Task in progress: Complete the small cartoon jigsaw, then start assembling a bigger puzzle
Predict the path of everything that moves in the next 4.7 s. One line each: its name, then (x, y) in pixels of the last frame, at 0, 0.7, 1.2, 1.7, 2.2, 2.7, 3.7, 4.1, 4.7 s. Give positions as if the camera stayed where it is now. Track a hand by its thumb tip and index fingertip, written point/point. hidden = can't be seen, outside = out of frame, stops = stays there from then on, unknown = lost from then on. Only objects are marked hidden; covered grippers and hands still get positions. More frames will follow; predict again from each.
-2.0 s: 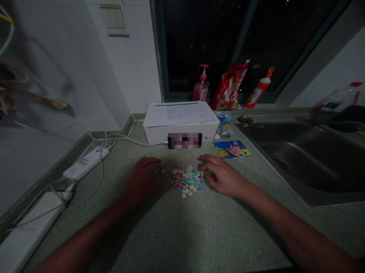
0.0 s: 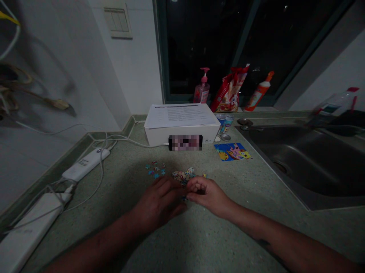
small dark and white jigsaw piece: (186, 193) (159, 173) (147, 164) (143, 171) (143, 172) hidden hidden hidden (144, 173)
left hand: (185, 203)/(188, 195) (173, 185)/(175, 180) (148, 166)/(147, 165) (142, 173)/(143, 171) (142, 173)/(143, 172) (146, 170)/(146, 167) (166, 180)/(172, 176) (169, 183)/(174, 179) (178, 194)/(180, 194)
right hand: (183, 197)/(187, 191) (189, 185)/(190, 183) (202, 172)/(198, 169) (204, 170)/(199, 168) (204, 175)/(196, 174) (199, 179)/(192, 174) (195, 179)/(191, 175) (199, 172)/(194, 173) (189, 189)/(184, 191)

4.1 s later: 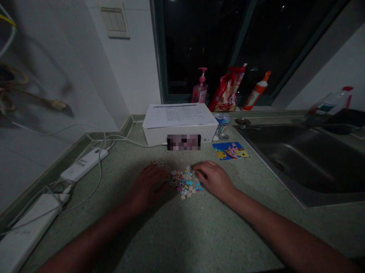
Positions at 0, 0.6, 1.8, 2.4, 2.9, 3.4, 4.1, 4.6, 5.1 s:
left hand: (167, 182)/(172, 179) (176, 193)/(178, 193) (177, 199)/(181, 190) (176, 197)/(180, 190) (151, 168)/(153, 164) (144, 179)/(147, 177) (142, 181)/(146, 181) (158, 180)/(162, 181) (163, 183)/(168, 183)
right hand: (197, 171)/(192, 172) (187, 188)/(182, 190) (186, 191)/(183, 192) (186, 191)/(183, 191) (199, 174)/(193, 173) (200, 172)/(195, 171) (201, 171)/(195, 170) (190, 179)/(184, 175) (191, 180)/(186, 179)

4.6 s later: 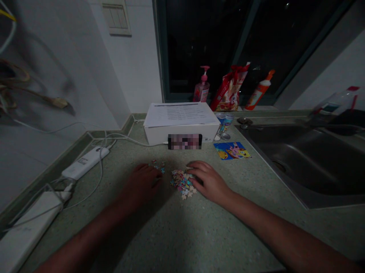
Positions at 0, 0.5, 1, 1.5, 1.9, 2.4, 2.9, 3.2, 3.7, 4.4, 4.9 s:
blue patterned jigsaw piece: hidden hidden hidden hidden hidden hidden hidden hidden (193, 175) (179, 192) (152, 178)
left hand: (159, 179)/(163, 180) (164, 182)/(169, 182) (164, 182)/(170, 182) (165, 181)/(169, 182) (165, 181)/(169, 182) (165, 181)/(170, 182) (165, 181)/(169, 182) (166, 182)/(169, 183) (171, 185)/(173, 182) (181, 204)/(182, 200) (161, 178)/(162, 174)
right hand: (191, 178)/(185, 174) (192, 179)/(187, 178) (198, 173)/(194, 173) (200, 167)/(195, 168) (197, 175)/(194, 172) (200, 174)/(194, 171) (201, 174)/(195, 170) (200, 174)/(196, 173) (198, 175)/(194, 175) (185, 207)/(180, 204) (193, 170)/(188, 164)

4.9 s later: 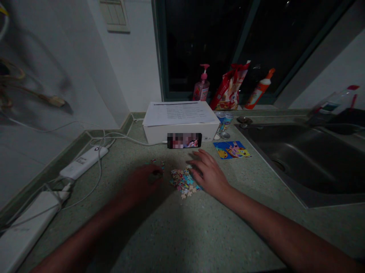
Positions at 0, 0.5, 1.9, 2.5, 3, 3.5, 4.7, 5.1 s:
blue patterned jigsaw piece: (152, 178) (134, 169) (133, 173) stops
pale multicolored jigsaw piece: hidden hidden (180, 187) (180, 195) hidden hidden hidden hidden
left hand: (160, 178)/(162, 174) (131, 170)/(132, 170) (174, 190)/(176, 191) (179, 197)/(176, 195) (161, 183)/(166, 179) (143, 186)/(147, 190) (155, 185)/(158, 184) (158, 184)/(162, 184)
right hand: (192, 169)/(188, 164) (193, 169)/(188, 164) (184, 186)/(183, 186) (185, 197)/(180, 194) (194, 176)/(185, 169) (192, 176)/(186, 173) (186, 182)/(184, 175) (186, 180)/(184, 177)

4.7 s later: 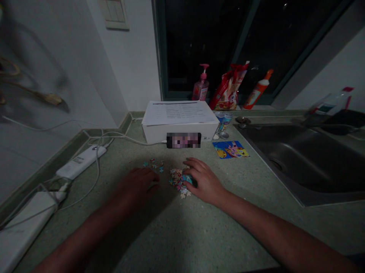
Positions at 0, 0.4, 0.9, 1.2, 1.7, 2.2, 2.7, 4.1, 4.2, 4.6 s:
bright blue jigsaw piece: hidden hidden hidden (188, 180) (180, 190) (179, 195) hidden (154, 174) stops
left hand: (154, 185)/(157, 183) (157, 184)/(161, 184) (162, 185)/(165, 186) (162, 185)/(166, 187) (173, 195)/(176, 190) (178, 199)/(176, 197) (160, 180)/(163, 179) (148, 179)/(150, 179) stops
right hand: (185, 181)/(183, 175) (185, 180)/(183, 177) (186, 179)/(185, 178) (189, 176)/(187, 175) (185, 193)/(180, 194) (186, 201)/(179, 202) (187, 182)/(181, 174) (191, 175)/(186, 170) (190, 174)/(185, 170) (187, 176)/(177, 169)

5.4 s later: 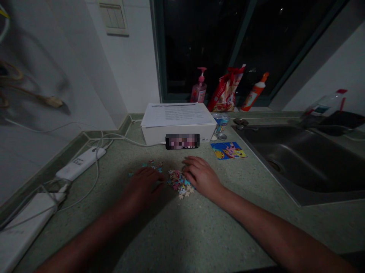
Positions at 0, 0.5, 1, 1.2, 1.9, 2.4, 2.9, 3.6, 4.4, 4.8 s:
small pinkish jigsaw piece: hidden (180, 185) (178, 187) (179, 183) (184, 179) (173, 185) hidden hidden hidden hidden
left hand: (160, 183)/(164, 183) (172, 194)/(176, 195) (174, 196)/(177, 195) (175, 197)/(179, 190) (170, 187)/(169, 180) (170, 187)/(170, 179) (162, 177)/(164, 174) (155, 178)/(159, 174) (157, 178)/(163, 173) (159, 177)/(163, 167)
right hand: (185, 173)/(183, 173) (180, 189)/(178, 190) (177, 190)/(176, 187) (176, 191)/(176, 182) (186, 180)/(180, 179) (183, 191)/(172, 184) (196, 169)/(195, 170) (198, 167)/(197, 167) (189, 177)/(186, 173) (188, 178)/(185, 175)

